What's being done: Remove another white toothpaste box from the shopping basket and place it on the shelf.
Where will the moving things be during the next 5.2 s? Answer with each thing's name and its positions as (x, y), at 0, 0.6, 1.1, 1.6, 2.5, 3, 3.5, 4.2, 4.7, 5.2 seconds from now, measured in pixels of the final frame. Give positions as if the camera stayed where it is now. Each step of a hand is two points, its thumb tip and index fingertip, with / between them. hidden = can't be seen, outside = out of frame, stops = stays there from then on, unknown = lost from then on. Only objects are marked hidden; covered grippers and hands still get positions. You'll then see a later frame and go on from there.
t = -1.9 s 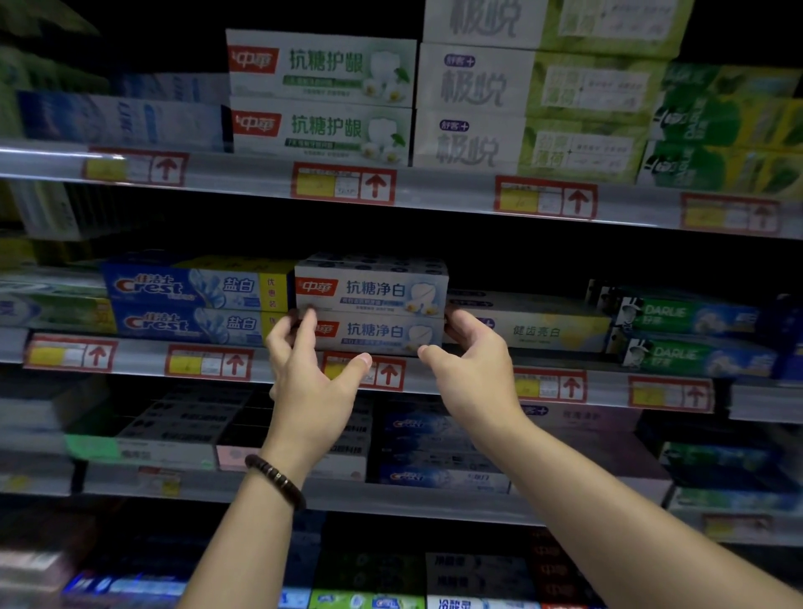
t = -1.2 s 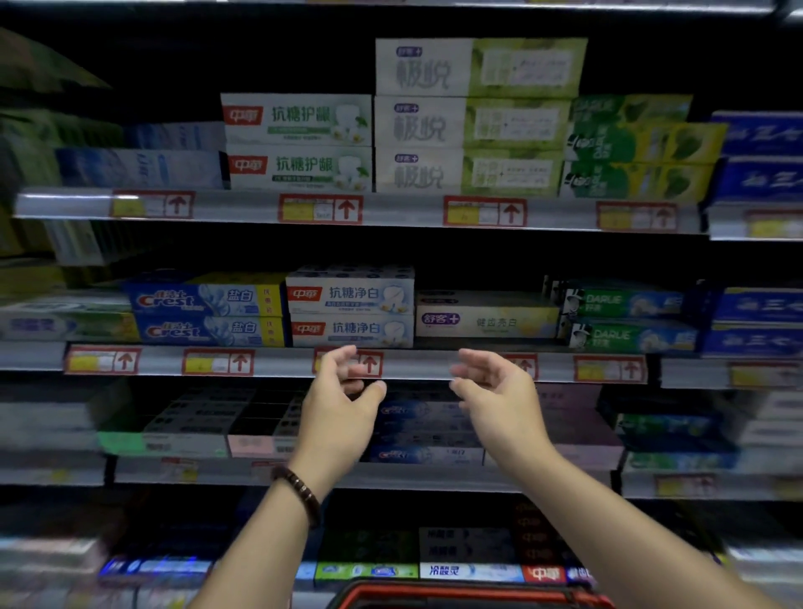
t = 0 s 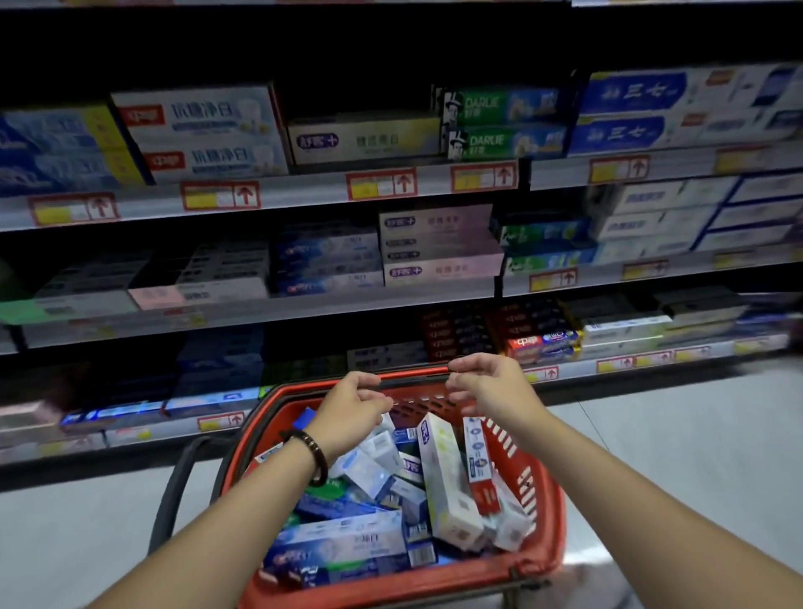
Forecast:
white toothpaste box with red logo: (478, 462) (478, 462) (481, 453) (489, 443) (458, 380) (402, 357) (360, 323) (357, 320) (362, 315) (355, 307)
left hand: (388, 398)/(381, 383) (437, 442)/(428, 424) (437, 435)/(431, 418) (428, 425)/(422, 408) (387, 380)/(377, 371) (340, 374)/(343, 349) (302, 348)/(298, 318) (306, 351)/(299, 318) (304, 341)/(303, 317) (290, 323)/(297, 324)
right hand: (453, 381)/(451, 372) (477, 457)/(490, 458) (463, 489)/(475, 469) (494, 435)/(504, 440) (503, 357)/(496, 376) (461, 333)/(447, 355) (427, 329)/(427, 297) (434, 336)/(437, 286) (444, 313)/(452, 296) (446, 316)/(450, 311)

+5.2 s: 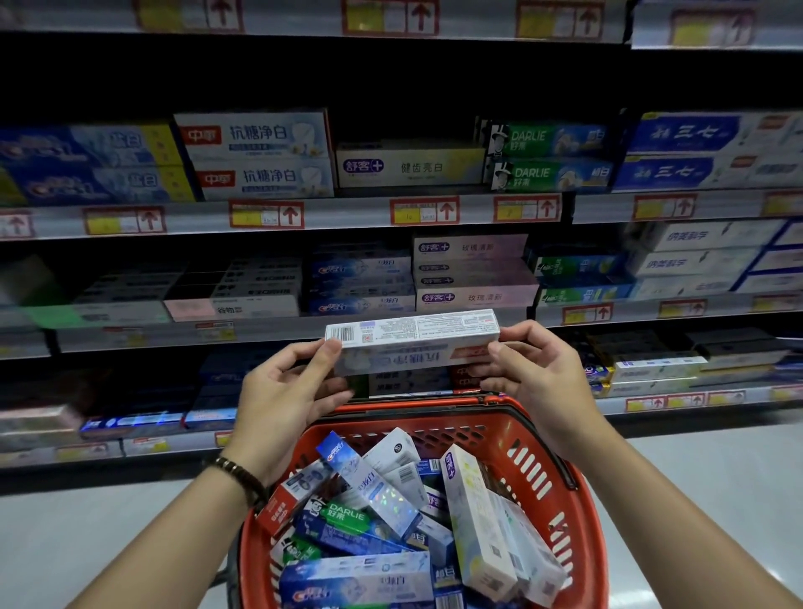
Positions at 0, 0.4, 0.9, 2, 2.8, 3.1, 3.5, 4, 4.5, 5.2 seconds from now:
white toothpaste box with red logo: (413, 340) (413, 343) (425, 354) (407, 360) (380, 351) (380, 340) (374, 328) (363, 326) (349, 298) (267, 123)
left hand: (336, 349)/(337, 348) (346, 374)/(340, 352) (370, 392)/(365, 373) (400, 378)/(393, 358) (325, 328)/(313, 292) (319, 331)/(316, 301) (309, 331)/(302, 313) (287, 335)/(289, 325) (267, 306)/(260, 288) (193, 146)/(169, 116)
right hand: (492, 349)/(496, 345) (492, 344)/(495, 343) (493, 342)/(496, 330) (427, 391)/(429, 344) (430, 393)/(425, 347) (439, 364)/(449, 318) (447, 339)/(456, 331) (445, 341)/(447, 319) (438, 310)/(444, 293) (357, 146)/(361, 120)

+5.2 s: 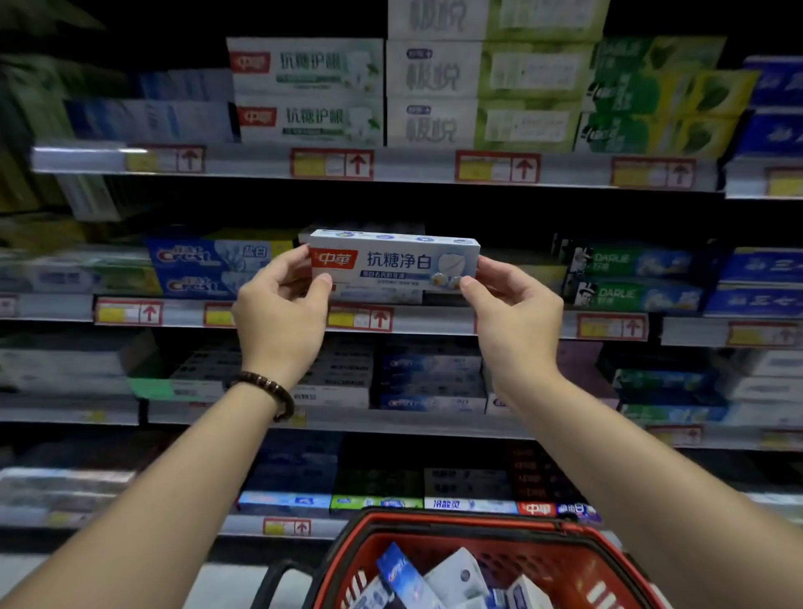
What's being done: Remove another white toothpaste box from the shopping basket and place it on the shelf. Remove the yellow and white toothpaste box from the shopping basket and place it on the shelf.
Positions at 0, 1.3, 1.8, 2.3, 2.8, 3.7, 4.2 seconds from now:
white toothpaste box with red logo: (393, 260) (363, 201) stops
left hand: (325, 273)/(308, 247) (326, 225)/(309, 215) (330, 232)/(310, 226) (330, 233)/(308, 224) (325, 237)/(291, 205) (421, 387)/(402, 357) (485, 504)/(469, 466)
right hand: (467, 279)/(474, 258) (412, 225)/(431, 204) (407, 232)/(418, 218) (404, 233)/(417, 217) (430, 237)/(450, 210) (499, 393)/(504, 358) (552, 508)/(549, 475)

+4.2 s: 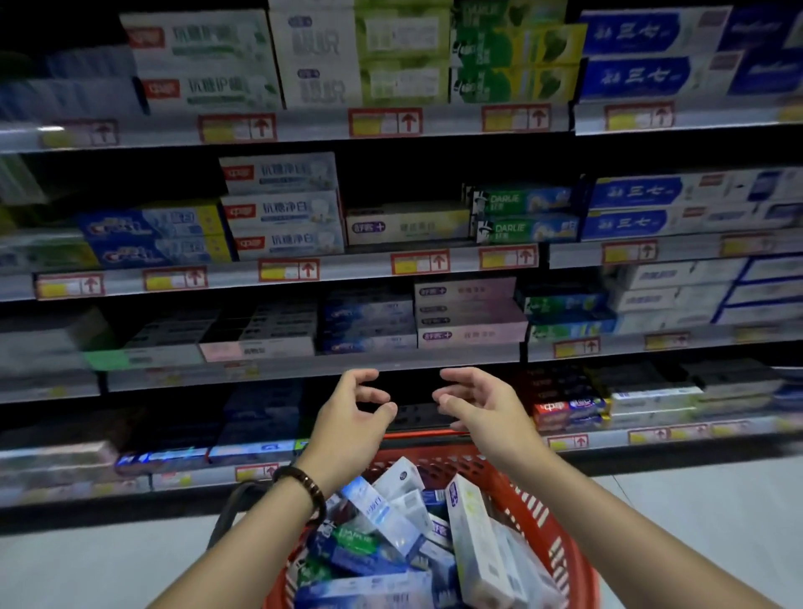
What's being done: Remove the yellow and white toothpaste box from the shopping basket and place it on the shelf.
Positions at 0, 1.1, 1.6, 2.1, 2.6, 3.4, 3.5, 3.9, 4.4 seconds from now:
yellow and white toothpaste box: (479, 542) (479, 542) (479, 542) (475, 548) (472, 545) (484, 524) (482, 520) (477, 485) (464, 456)
left hand: (391, 400)/(379, 375) (428, 460)/(427, 449) (383, 449)/(390, 444) (354, 437)/(362, 430) (351, 431)/(358, 425) (364, 435)/(368, 429) (367, 438)/(370, 433) (375, 449)/(379, 444) (385, 450)/(380, 443)
right hand: (442, 396)/(442, 374) (486, 469)/(481, 470) (466, 495)/(470, 501) (470, 585)/(491, 567) (467, 585)/(488, 562) (487, 517)/(498, 524) (490, 507)/(502, 518) (501, 458)/(504, 478) (512, 425)/(508, 436)

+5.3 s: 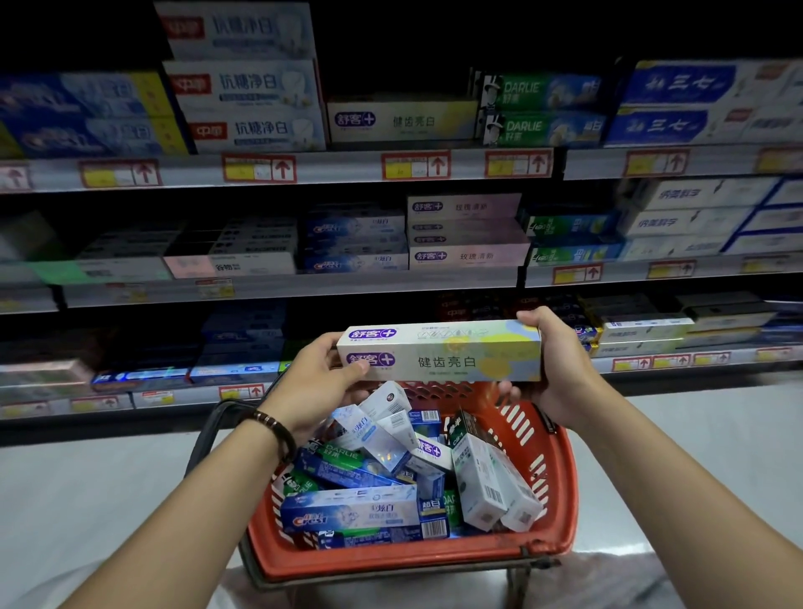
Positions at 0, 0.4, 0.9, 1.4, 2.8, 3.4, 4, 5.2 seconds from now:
yellow and white toothpaste box: (439, 352) (430, 323) (424, 291) (419, 273) (417, 125) (405, 122) stops
left hand: (363, 365)/(366, 341) (355, 341)/(352, 317) (349, 314)/(332, 290) (338, 294)/(328, 273) (357, 164)/(324, 115) (365, 166)/(314, 116) (364, 158)/(319, 112) (369, 164)/(327, 115)
right hand: (514, 317)/(493, 340) (524, 282)/(490, 306) (521, 273)/(511, 275) (522, 267)/(520, 248) (509, 129)/(516, 111) (476, 131)/(492, 105) (464, 134)/(497, 102) (450, 138)/(493, 107)

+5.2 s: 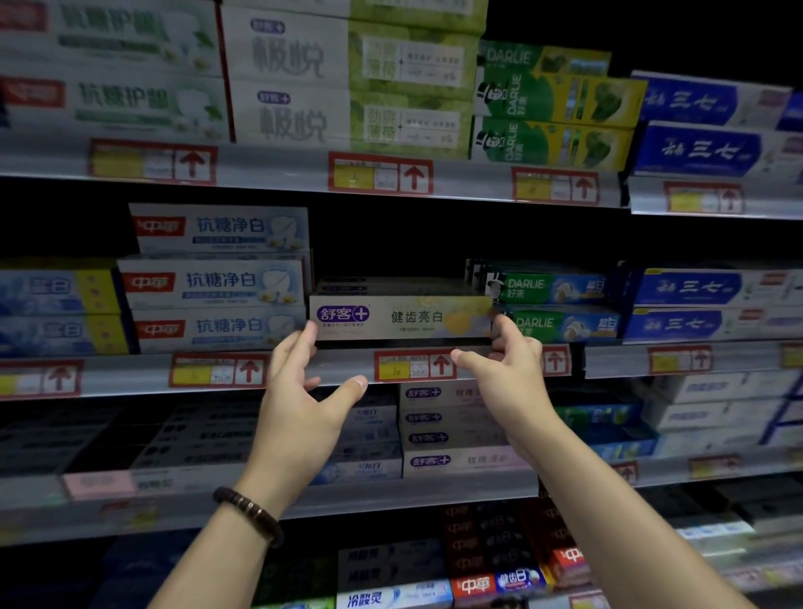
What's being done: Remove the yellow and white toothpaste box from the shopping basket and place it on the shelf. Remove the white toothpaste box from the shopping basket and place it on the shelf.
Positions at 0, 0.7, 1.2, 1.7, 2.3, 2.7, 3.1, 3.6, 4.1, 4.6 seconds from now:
left hand: (360, 376)/(312, 317) (371, 380)/(326, 324) (365, 383)/(337, 330) (353, 445)/(330, 387) (347, 597)/(333, 525) outside/(310, 592) outside outside outside outside
right hand: (457, 341)/(500, 306) (449, 355)/(493, 317) (446, 379)/(468, 339) (469, 411)/(484, 372) (488, 541)/(491, 499) (473, 602)/(470, 570) outside/(430, 604) outside outside outside

